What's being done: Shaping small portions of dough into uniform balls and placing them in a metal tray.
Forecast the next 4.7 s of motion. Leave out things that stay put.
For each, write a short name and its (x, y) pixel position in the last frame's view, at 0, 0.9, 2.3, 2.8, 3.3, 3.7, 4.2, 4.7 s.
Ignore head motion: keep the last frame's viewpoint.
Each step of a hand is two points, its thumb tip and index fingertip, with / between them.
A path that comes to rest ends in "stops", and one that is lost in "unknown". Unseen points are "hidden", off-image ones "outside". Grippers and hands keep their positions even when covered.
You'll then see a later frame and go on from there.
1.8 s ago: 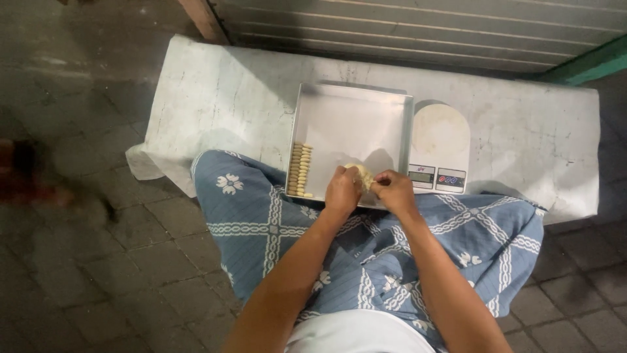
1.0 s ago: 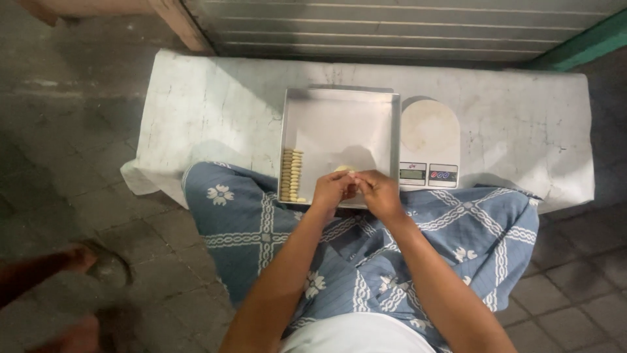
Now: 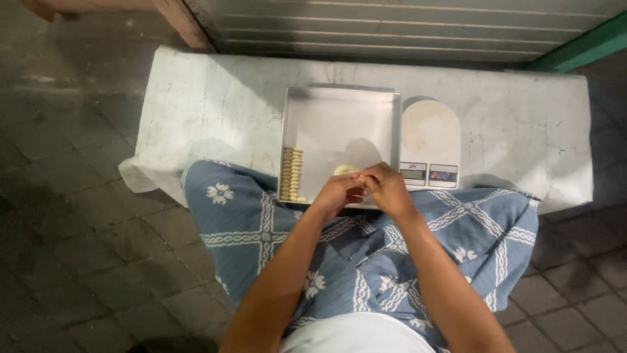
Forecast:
small dough piece: (360, 177) (415, 150) (419, 151) (395, 166) (361, 178) (365, 175) (363, 172) (360, 171)
left hand: (360, 181)/(364, 176) (351, 178)/(347, 173) (346, 177)/(346, 172) (353, 177)/(353, 174) (361, 178)/(359, 179) (366, 179)/(363, 175) (354, 173)/(350, 167) (354, 169)/(351, 167)
right hand: (364, 178)/(362, 176) (416, 151)/(414, 145) (417, 153)/(417, 147) (392, 165)/(391, 161) (364, 181)/(359, 173) (369, 182)/(370, 175) (371, 175)/(371, 172) (376, 168)/(370, 163)

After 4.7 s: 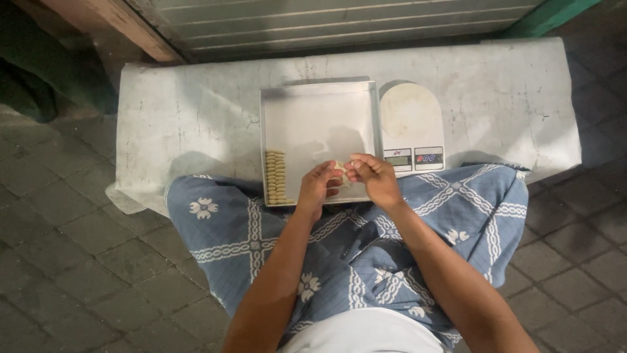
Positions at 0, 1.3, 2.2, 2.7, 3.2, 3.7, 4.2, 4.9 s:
small dough piece: (341, 167) (335, 165) (343, 166) (344, 167) (345, 176) hidden hidden (328, 197)
left hand: (335, 166)/(333, 164) (333, 166)/(333, 163) (339, 169)/(335, 163) (341, 170)/(338, 165) (343, 170)/(346, 169) (316, 166)/(339, 156) (341, 178)/(352, 152) (302, 164)/(341, 159)
right hand: (356, 163)/(350, 158) (364, 153)/(357, 157) (343, 171)/(351, 163) (346, 165)/(349, 165) (336, 181)/(347, 176) (336, 161)/(341, 142) (322, 194)/(328, 151) (354, 182)/(357, 151)

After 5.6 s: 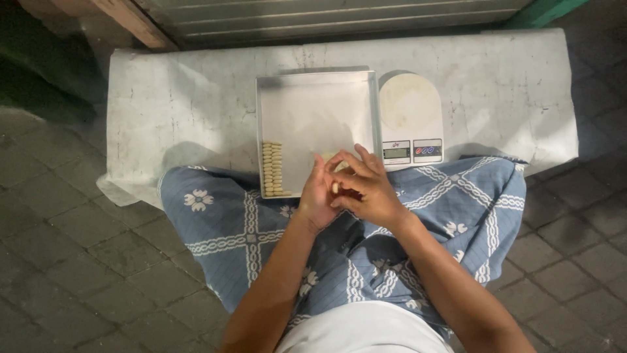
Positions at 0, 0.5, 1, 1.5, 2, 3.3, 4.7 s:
small dough piece: (335, 187) (338, 186) (341, 185) (344, 184) (348, 181) (336, 182) (348, 178)
left hand: (312, 156)/(343, 153) (315, 169)/(320, 148) (312, 155)/(348, 145) (313, 153)/(345, 153) (323, 156)/(345, 153) (313, 156)/(342, 152) (338, 177)/(335, 165)
right hand: (330, 205)/(330, 178) (356, 157)/(368, 131) (334, 161)/(354, 130) (335, 198)/(331, 176) (337, 193)/(338, 175) (342, 195)/(340, 169) (351, 179)/(349, 175)

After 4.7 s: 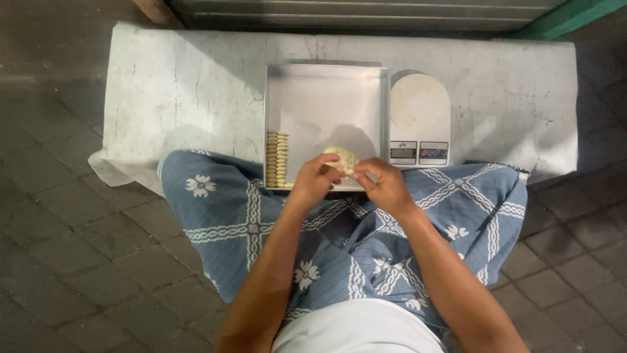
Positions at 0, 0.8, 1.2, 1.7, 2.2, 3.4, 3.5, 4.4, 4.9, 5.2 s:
small dough piece: (352, 174) (290, 177) (290, 181) stops
left hand: (341, 172)/(339, 159) (359, 175)/(357, 164) (348, 169)/(348, 158) (319, 154)/(318, 147) (332, 168)/(326, 150) (331, 167)/(327, 151) (332, 168)/(326, 152) (331, 166)/(326, 152) (331, 167)/(327, 152) (341, 157)/(339, 159)
right hand: (355, 175)/(353, 170) (315, 182)/(315, 172) (316, 191)/(317, 178) (340, 176)/(332, 171) (339, 173)/(344, 162) (338, 175)/(346, 172) (337, 174)/(345, 170) (343, 175)/(348, 172) (342, 171)/(347, 167) (343, 167)/(339, 162)

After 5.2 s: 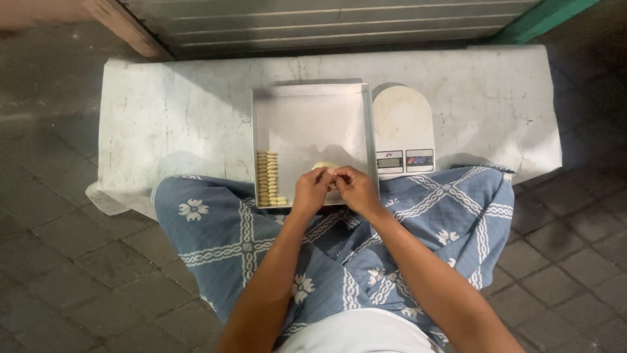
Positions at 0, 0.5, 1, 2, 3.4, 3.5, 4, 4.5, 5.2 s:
left hand: (333, 171)/(332, 172) (331, 174)/(328, 168) (330, 168)/(328, 167) (323, 167)/(321, 163) (321, 174)/(319, 156) (343, 179)/(340, 152) (337, 179)/(339, 152) (315, 177)/(317, 150) (312, 170)/(328, 152)
right hand: (335, 181)/(332, 175) (333, 179)/(335, 172) (329, 174)/(330, 166) (341, 177)/(334, 174) (358, 153)/(357, 132) (360, 152)/(356, 133) (357, 161)/(354, 139) (340, 189)/(347, 162) (334, 175)/(348, 147)

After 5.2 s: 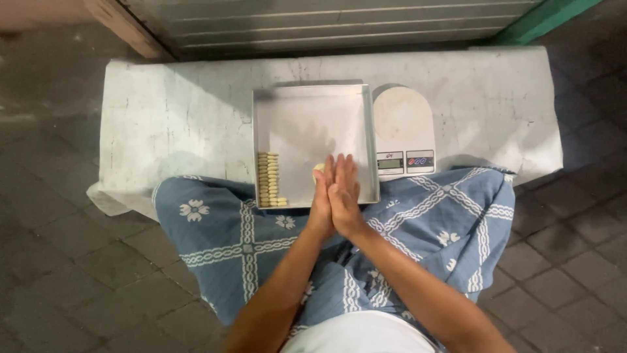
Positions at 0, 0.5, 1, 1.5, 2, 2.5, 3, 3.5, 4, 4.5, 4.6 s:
left hand: (313, 171)/(330, 153) (307, 159)/(337, 161) (343, 181)/(338, 171) (346, 189)/(342, 170) (308, 173)/(307, 152) (302, 172)/(322, 153) (308, 160)/(334, 158) (342, 177)/(339, 171) (329, 186)/(331, 169) (312, 173)/(326, 158) (296, 167)/(325, 161)
right hand: (335, 176)/(349, 148) (332, 197)/(330, 171) (335, 185)/(343, 180) (358, 154)/(355, 150) (343, 161)/(347, 143) (329, 166)/(341, 140) (339, 204)/(330, 182) (341, 196)/(341, 183) (351, 158)/(355, 144) (329, 190)/(336, 163) (320, 203)/(326, 171)

